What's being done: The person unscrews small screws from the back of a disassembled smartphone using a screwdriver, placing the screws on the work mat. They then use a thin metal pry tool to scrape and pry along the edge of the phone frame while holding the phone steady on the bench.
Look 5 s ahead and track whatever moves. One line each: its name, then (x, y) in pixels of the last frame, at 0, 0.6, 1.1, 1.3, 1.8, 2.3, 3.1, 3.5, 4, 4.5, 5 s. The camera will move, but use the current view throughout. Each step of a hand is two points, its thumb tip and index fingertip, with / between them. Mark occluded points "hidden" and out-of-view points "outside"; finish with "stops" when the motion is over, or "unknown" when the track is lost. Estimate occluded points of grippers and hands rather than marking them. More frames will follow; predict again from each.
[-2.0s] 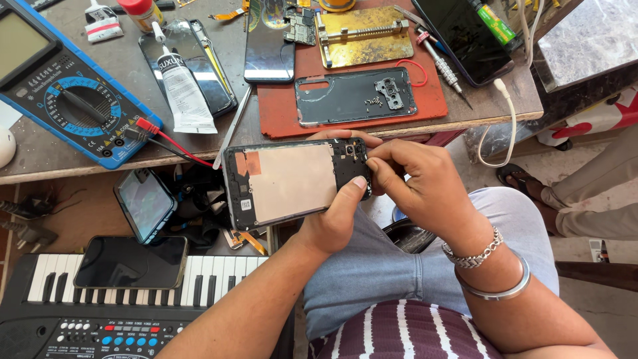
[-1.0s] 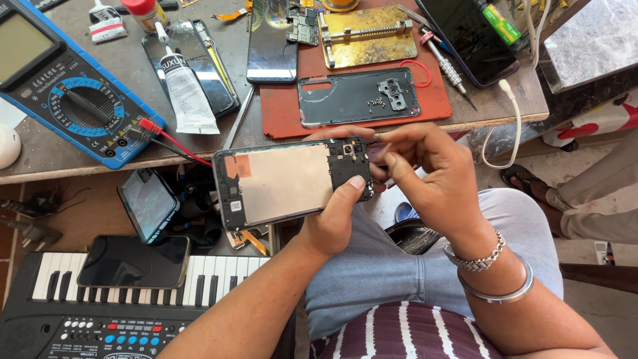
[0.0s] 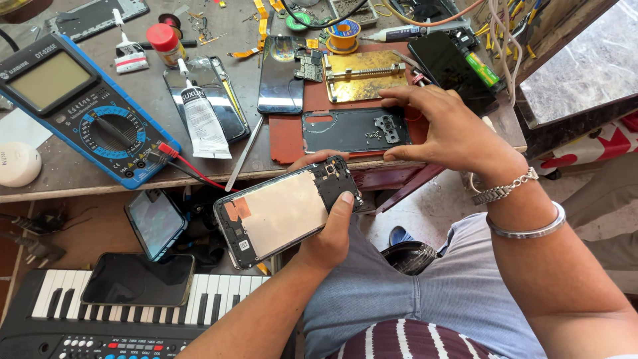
opened smartphone with exposed battery: (287, 210) (291, 209) (276, 215) (270, 216) (267, 216) (269, 213) (291, 201) (314, 204) (338, 203) (352, 227) (349, 225)
dark phone back cover holding screws: (356, 131) (352, 119) (297, 105) (286, 106) (274, 86) (267, 73) (278, 72) stops
thin metal tweezers: (244, 153) (244, 153) (244, 153) (244, 153) (244, 153) (244, 153) (244, 153) (244, 153) (244, 153) (244, 153) (248, 165)
left hand: (346, 196)/(325, 155) (347, 195)/(329, 154) (333, 192)/(312, 154) (324, 190)/(300, 151) (324, 190)/(293, 149) (324, 188)/(296, 149) (352, 180)/(317, 144) (385, 192)/(337, 158) (404, 203)/(349, 159) (408, 229)/(362, 174) (410, 235)/(360, 172)
right hand: (389, 159)/(383, 90) (385, 153)/(393, 84) (313, 142)/(336, 100) (298, 143)/(323, 104) (270, 129)/(304, 90) (255, 110)/(294, 75) (400, 133)/(397, 127) (401, 135)/(405, 128) (404, 137)/(406, 133) (286, 154)/(267, 148) (240, 183)/(236, 173)

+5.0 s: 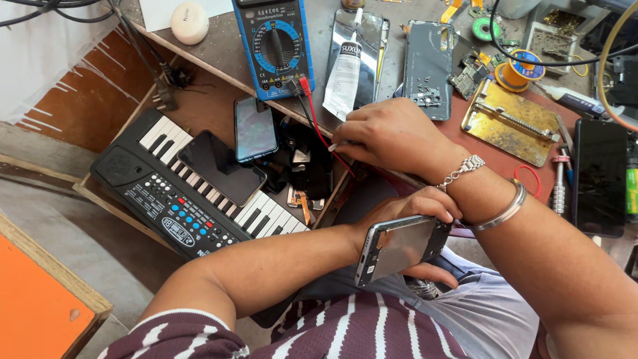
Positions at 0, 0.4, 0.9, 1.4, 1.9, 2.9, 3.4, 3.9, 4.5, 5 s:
opened smartphone with exposed battery: (403, 246) (393, 223) (411, 199) (420, 179) (412, 180) stops
thin metal tweezers: (349, 138) (515, 121) (543, 205) (545, 225) (502, 220) (484, 218) (477, 220) (506, 220) (498, 219) (498, 222)
left hand: (446, 289)/(446, 215) (454, 264)/(422, 184) (464, 224)/(436, 168) (453, 204)/(429, 147) (446, 205)/(423, 152) (449, 203)/(419, 151) (448, 205)/(418, 152) stops
right hand: (338, 152)/(340, 142) (550, 115)/(573, 126) (544, 207)/(565, 203) (514, 208)/(527, 207) (482, 191)/(499, 202) (472, 190)/(493, 204) (472, 190)/(487, 193) (485, 191)/(497, 199) (475, 192)/(494, 204) (478, 191)/(495, 204)

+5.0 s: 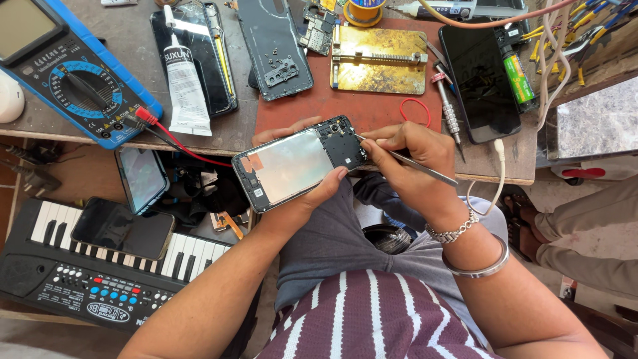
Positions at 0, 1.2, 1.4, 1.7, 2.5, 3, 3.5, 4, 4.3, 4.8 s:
thin metal tweezers: (407, 160) (395, 159) (388, 156) (409, 157) (393, 139) (397, 125) (448, 146) (442, 183) (411, 143) (402, 158)
left hand: (342, 173)/(293, 130) (342, 172)/(294, 130) (342, 172)/(293, 130) (342, 174)/(294, 131) (345, 185)/(297, 136) (346, 186)/(298, 137) (344, 181)/(297, 133) (344, 178)/(296, 131) (344, 181)/(297, 132) (345, 175)/(298, 131)
right hand: (366, 143)/(385, 149) (359, 139)/(381, 147) (356, 138)/(373, 143) (370, 136)/(386, 138) (359, 127)/(378, 131) (363, 121)/(380, 118) (401, 140)/(422, 135) (412, 178)/(413, 171) (387, 127)/(389, 111) (365, 146)/(379, 144)

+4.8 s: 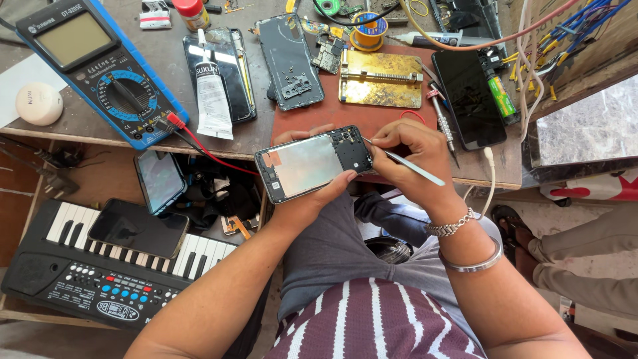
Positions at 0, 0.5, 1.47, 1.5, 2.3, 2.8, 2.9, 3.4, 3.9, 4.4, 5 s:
thin metal tweezers: (403, 161) (396, 158) (394, 145) (394, 144) (400, 142) (405, 140) (404, 139) (404, 141) (405, 141) (417, 137) (404, 148)
left hand: (352, 176)/(310, 136) (350, 171)/(310, 133) (348, 173)/(308, 137) (349, 173)/(308, 136) (349, 183)/(326, 129) (347, 181)/(320, 130) (348, 182)/(324, 128) (348, 180)/(313, 134) (347, 182)/(314, 134) (347, 183)/(328, 131) (348, 177)/(309, 135)
right hand: (370, 150)/(382, 148) (367, 145)/(372, 139) (362, 136)/(365, 130) (362, 135)/(365, 129) (366, 137)/(369, 130) (369, 137)/(372, 132) (368, 136)/(371, 131) (368, 137)/(369, 131) (371, 137)/(375, 131) (381, 132)/(383, 125) (367, 141)/(380, 143)

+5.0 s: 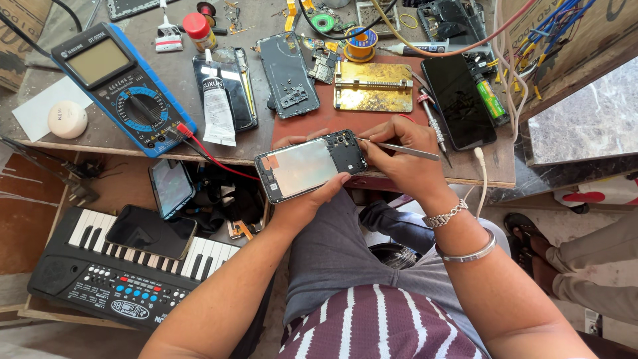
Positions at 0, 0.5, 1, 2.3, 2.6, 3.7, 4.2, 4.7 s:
thin metal tweezers: (398, 148) (391, 147) (384, 157) (391, 151) (383, 159) (400, 122) (405, 129) (391, 129)
left hand: (345, 177)/(308, 138) (343, 174)/(308, 138) (349, 171)/(318, 128) (341, 173)/(306, 136) (338, 173)/(303, 138) (337, 180)/(305, 141) stops
right hand: (362, 143)/(375, 144) (360, 140)/(371, 143) (346, 142)/(360, 141) (358, 140)/(366, 143) (358, 147)/(364, 147) (370, 118)/(382, 121) (379, 116)/(371, 110) (351, 136)/(369, 131)

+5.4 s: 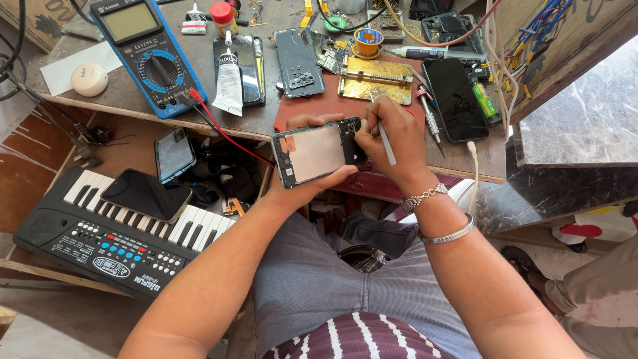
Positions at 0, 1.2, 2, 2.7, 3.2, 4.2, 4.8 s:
opened smartphone with exposed battery: (319, 152) (322, 151) (313, 143) stops
thin metal tweezers: (382, 130) (400, 112) (437, 113) (417, 147) (397, 137) (391, 145) (392, 142)
left hand: (353, 173)/(322, 124) (353, 172)/(323, 123) (343, 162)/(316, 118) (341, 160)/(307, 101) (341, 163)/(313, 121) stops
right hand: (362, 123)/(377, 122) (364, 112)/(383, 108) (410, 112)/(425, 106) (398, 141)/(386, 146) (376, 133)/(378, 130) (370, 135)/(376, 136) (373, 134)/(376, 137)

